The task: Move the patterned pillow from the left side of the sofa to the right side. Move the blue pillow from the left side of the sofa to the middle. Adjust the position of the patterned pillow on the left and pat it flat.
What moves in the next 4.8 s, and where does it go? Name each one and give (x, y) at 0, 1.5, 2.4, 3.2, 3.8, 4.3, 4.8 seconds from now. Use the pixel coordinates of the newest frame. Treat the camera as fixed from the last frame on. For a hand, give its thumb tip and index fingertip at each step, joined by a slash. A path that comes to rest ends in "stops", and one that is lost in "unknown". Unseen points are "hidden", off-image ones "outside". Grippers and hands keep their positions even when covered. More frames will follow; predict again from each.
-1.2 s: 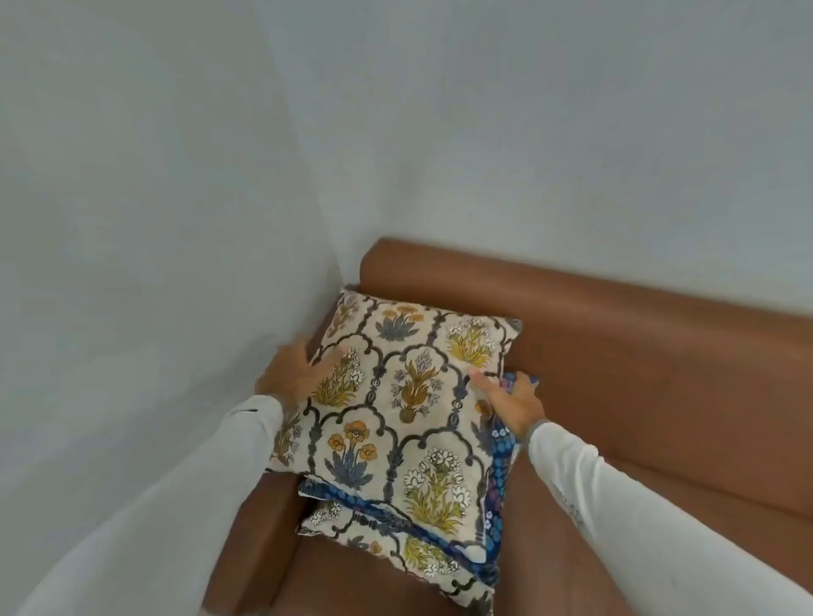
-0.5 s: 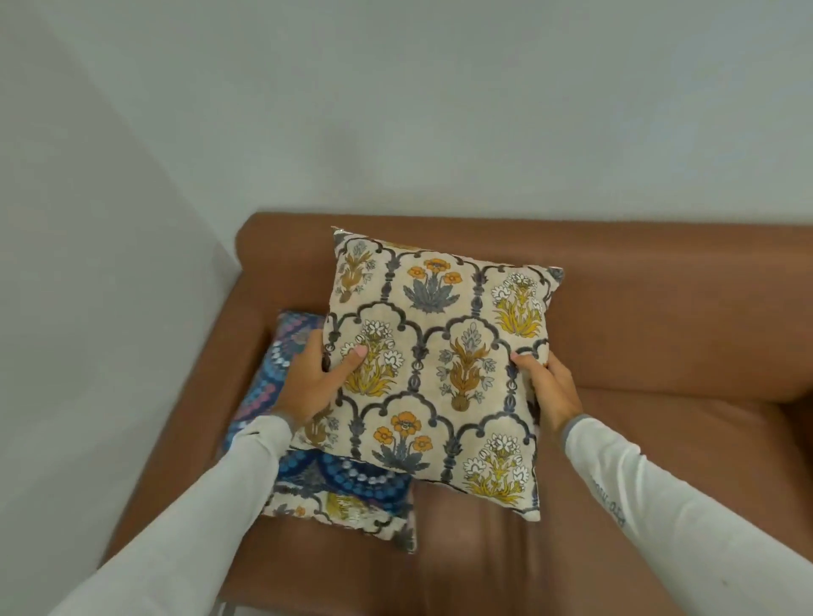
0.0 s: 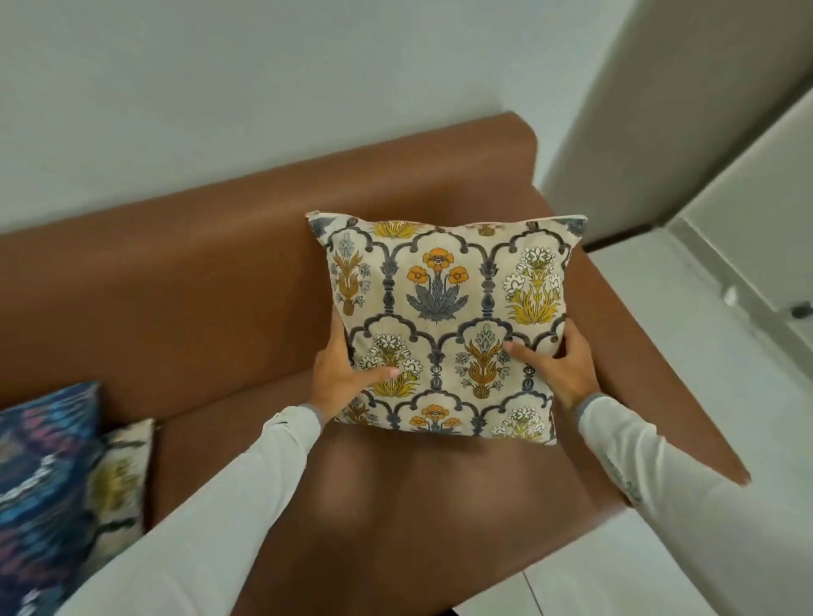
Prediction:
cream floral patterned pillow: (445, 328) (536, 313) stops
blue fan-patterned pillow: (38, 495) (38, 495) (254, 392) (270, 379) stops
cream floral patterned pillow: (118, 489) (118, 489) (118, 489) (118, 489) outside outside outside
left hand: (407, 371)/(349, 300) (1, 504)/outside (118, 481)/(33, 443) (160, 441)/(114, 400) outside outside outside
right hand: (499, 350)/(527, 323) (84, 458)/(101, 384) (193, 437)/(231, 358) (185, 425)/(191, 355) (26, 538)/(115, 460) outside outside

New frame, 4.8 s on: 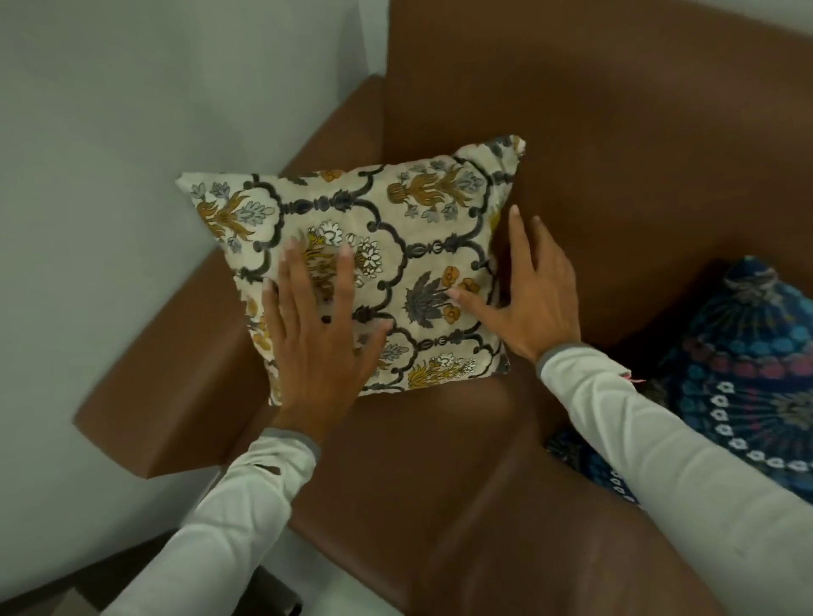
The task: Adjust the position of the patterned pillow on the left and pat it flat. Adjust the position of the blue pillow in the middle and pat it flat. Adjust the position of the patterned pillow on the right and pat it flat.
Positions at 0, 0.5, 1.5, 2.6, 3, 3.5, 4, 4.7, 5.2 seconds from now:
blue fan-patterned pillow: (743, 387) (743, 387) (664, 395) (578, 322) stops
cream floral patterned pillow: (375, 279) (354, 284) stops
left hand: (387, 313)/(336, 248) (754, 389)/(714, 282) (795, 392)/(694, 317) outside outside outside outside outside (484, 258)/(441, 162)
right hand: (451, 285)/(519, 211) outside outside outside outside outside outside outside (624, 303)/(714, 215)

